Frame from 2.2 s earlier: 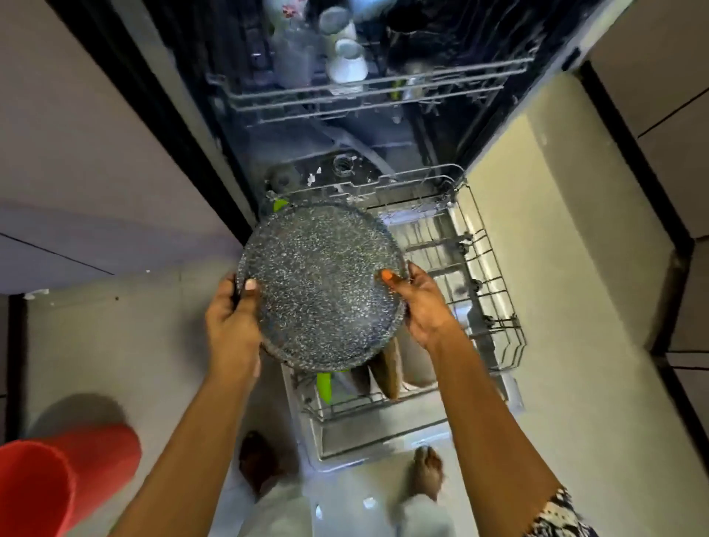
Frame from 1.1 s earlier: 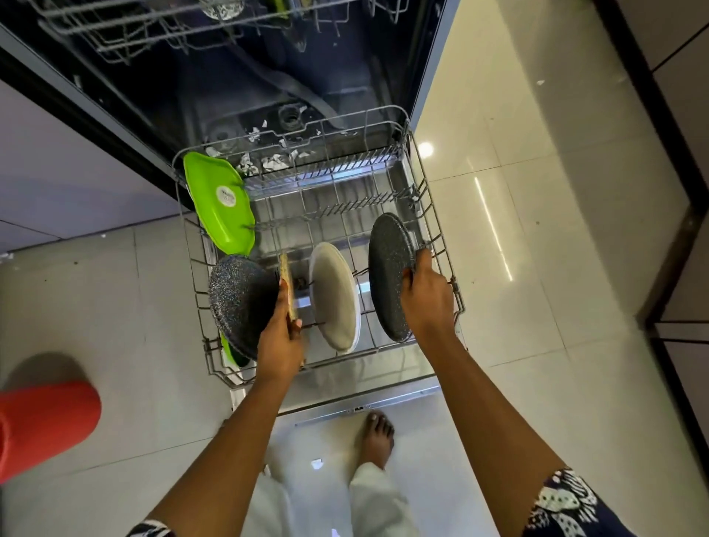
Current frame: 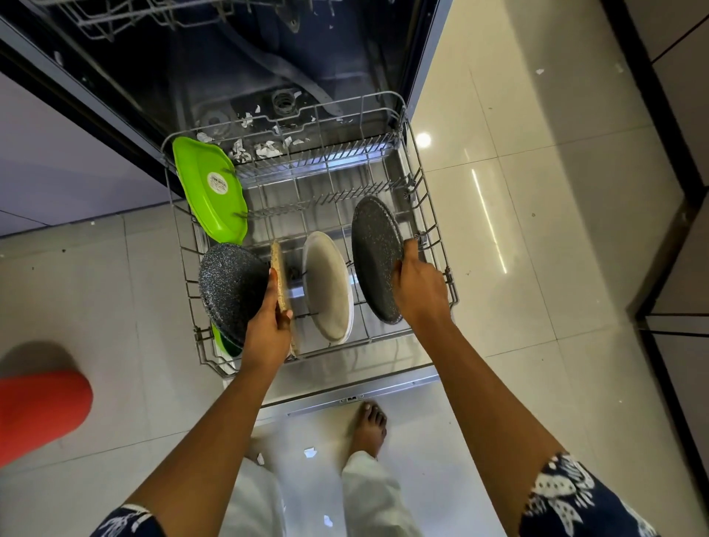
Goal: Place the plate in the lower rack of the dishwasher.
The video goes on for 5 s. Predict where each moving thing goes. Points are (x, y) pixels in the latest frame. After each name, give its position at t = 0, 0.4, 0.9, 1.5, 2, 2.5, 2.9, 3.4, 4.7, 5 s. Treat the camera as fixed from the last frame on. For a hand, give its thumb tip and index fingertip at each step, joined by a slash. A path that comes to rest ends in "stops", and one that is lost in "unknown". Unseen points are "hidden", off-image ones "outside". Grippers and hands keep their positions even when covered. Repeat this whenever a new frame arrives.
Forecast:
dark grey speckled plate: (377, 260) (370, 277) (370, 277) (371, 269) stops
left hand: (288, 312)/(271, 267) (287, 313)/(270, 269) (289, 314)/(270, 272) (135, 308)/(141, 280) unknown
right hand: (400, 263)/(406, 249) (389, 282)/(393, 270) (391, 272)/(397, 253) (244, 273)/(256, 251) unknown

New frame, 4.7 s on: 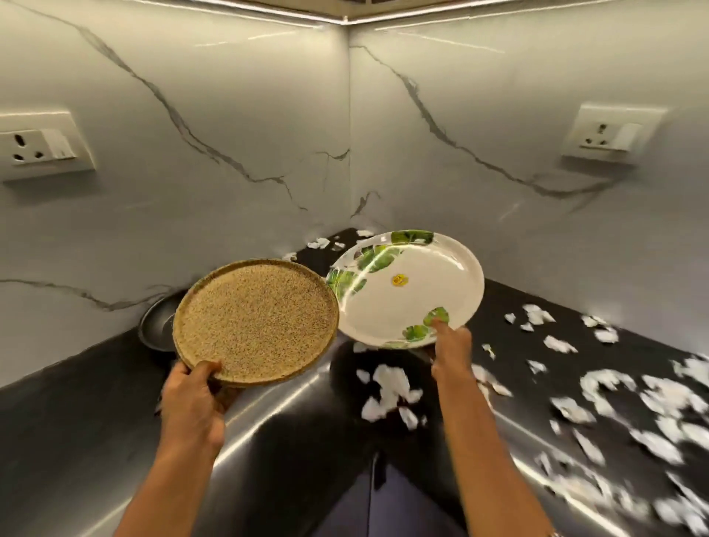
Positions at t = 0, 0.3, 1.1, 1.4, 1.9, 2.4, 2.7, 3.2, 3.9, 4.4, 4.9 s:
tan speckled plate: (256, 321) outside hidden hidden hidden hidden hidden hidden hidden hidden hidden
white plate with green leaf print: (404, 288) (523, 508) hidden hidden hidden hidden hidden hidden hidden hidden hidden
left hand: (216, 358)/(212, 338) outside unknown
right hand: (429, 318)/(435, 316) outside unknown

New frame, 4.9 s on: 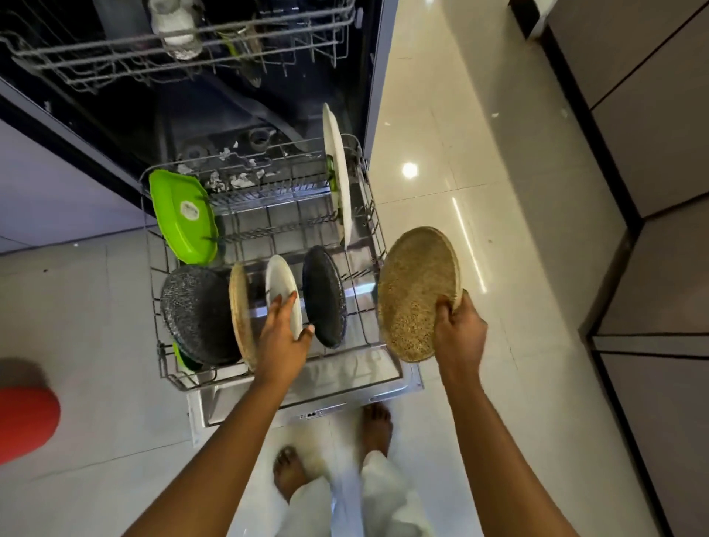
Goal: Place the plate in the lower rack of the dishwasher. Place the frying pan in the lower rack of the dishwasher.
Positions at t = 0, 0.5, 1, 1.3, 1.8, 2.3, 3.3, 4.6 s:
tan speckled plate: (419, 293) (387, 275) (380, 281) (371, 287) (371, 291) stops
left hand: (311, 326)/(292, 289) (301, 318)/(292, 283) (304, 321)/(290, 292) (304, 320)/(291, 293) (305, 326)/(291, 299) (166, 325)/(169, 292) unknown
right hand: (446, 296)/(442, 296) (404, 270)/(404, 272) (400, 267)/(399, 269) (386, 275)/(386, 273) (379, 268)/(394, 258) (282, 285)/(286, 277) unknown

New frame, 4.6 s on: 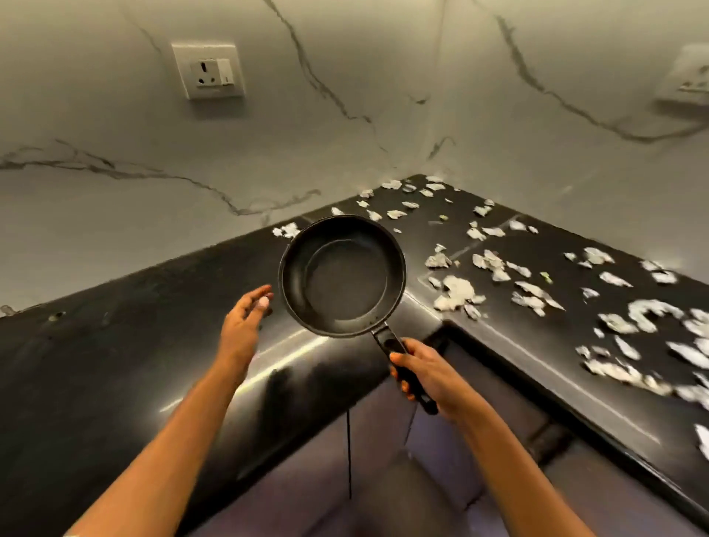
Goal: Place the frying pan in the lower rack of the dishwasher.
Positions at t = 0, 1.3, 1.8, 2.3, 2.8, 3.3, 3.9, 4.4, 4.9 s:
blue frying pan with black interior and handle: (342, 276) hidden outside outside outside outside outside outside outside
left hand: (267, 300)/(273, 287) outside outside outside outside outside outside outside outside

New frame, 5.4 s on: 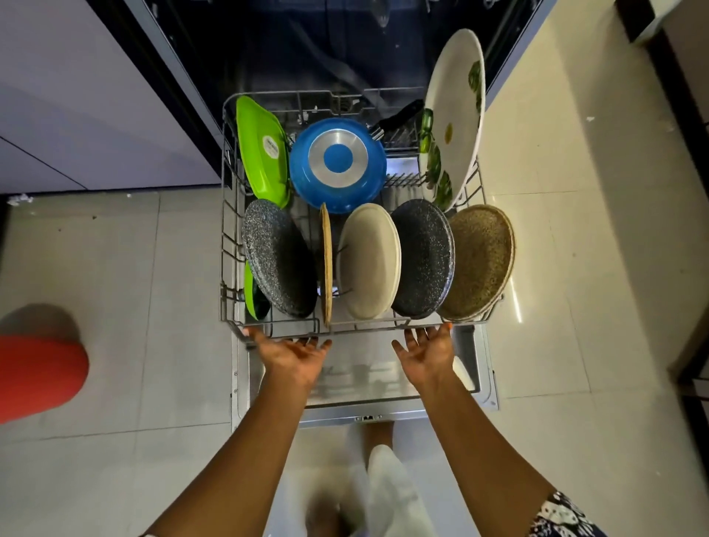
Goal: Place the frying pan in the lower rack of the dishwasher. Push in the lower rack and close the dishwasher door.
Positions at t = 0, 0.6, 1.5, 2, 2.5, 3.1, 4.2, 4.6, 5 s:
lower wire dishwasher rack: (357, 210) (348, 133) (341, 90) (342, 103) (342, 103) hidden hidden hidden hidden
stainless steel dishwasher door: (361, 365) (361, 365) (361, 365) (361, 365) (361, 365) (359, 305) outside outside outside
left hand: (255, 322)/(294, 332) (250, 203)/(285, 223) (252, 75)/(272, 108) (282, 151)/(302, 164) (298, 433)/(316, 433) (269, 452)/(309, 431) outside outside outside
right hand: (445, 321)/(424, 316) (430, 211)/(410, 219) (418, 88)/(400, 115) (414, 151)/(389, 165) (432, 421)/(413, 425) (452, 428)/(414, 417) outside outside outside

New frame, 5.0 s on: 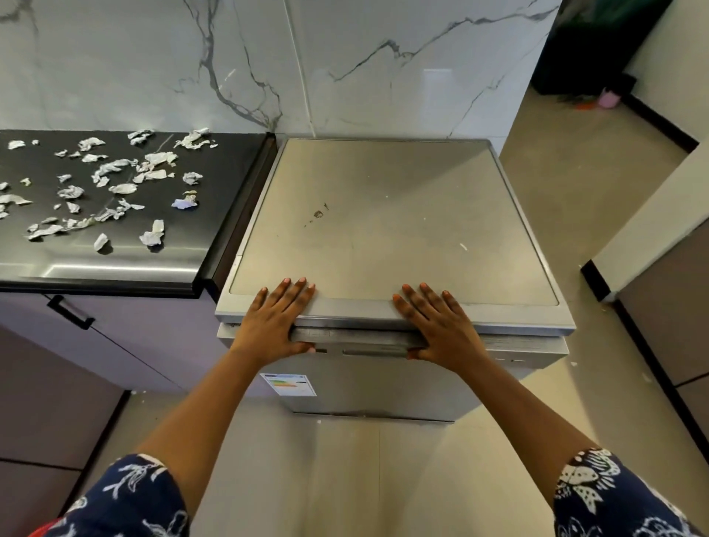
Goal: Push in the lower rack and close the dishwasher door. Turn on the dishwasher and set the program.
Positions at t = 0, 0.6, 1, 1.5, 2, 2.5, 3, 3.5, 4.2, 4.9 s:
stainless steel dishwasher door: (377, 374) (375, 341) (379, 359) (383, 354) (262, 298) stops
left hand: (316, 347)/(308, 283) (314, 330)/(307, 290) (313, 329)/(306, 290) (320, 328)/(310, 293) (242, 259)/(241, 245) (167, 63)/(151, 25) (188, 12)/outside (192, 17)/outside (234, 291)/(234, 272) (202, 290)/(187, 269)
right hand: (410, 366)/(400, 297) (410, 344)/(398, 298) (409, 348)/(398, 297) (441, 348)/(434, 297) (348, 255)/(354, 250) (236, 67)/(245, 46) (245, 16)/outside (251, 31)/outside (284, 305)/(287, 289) (258, 313)/(265, 292)

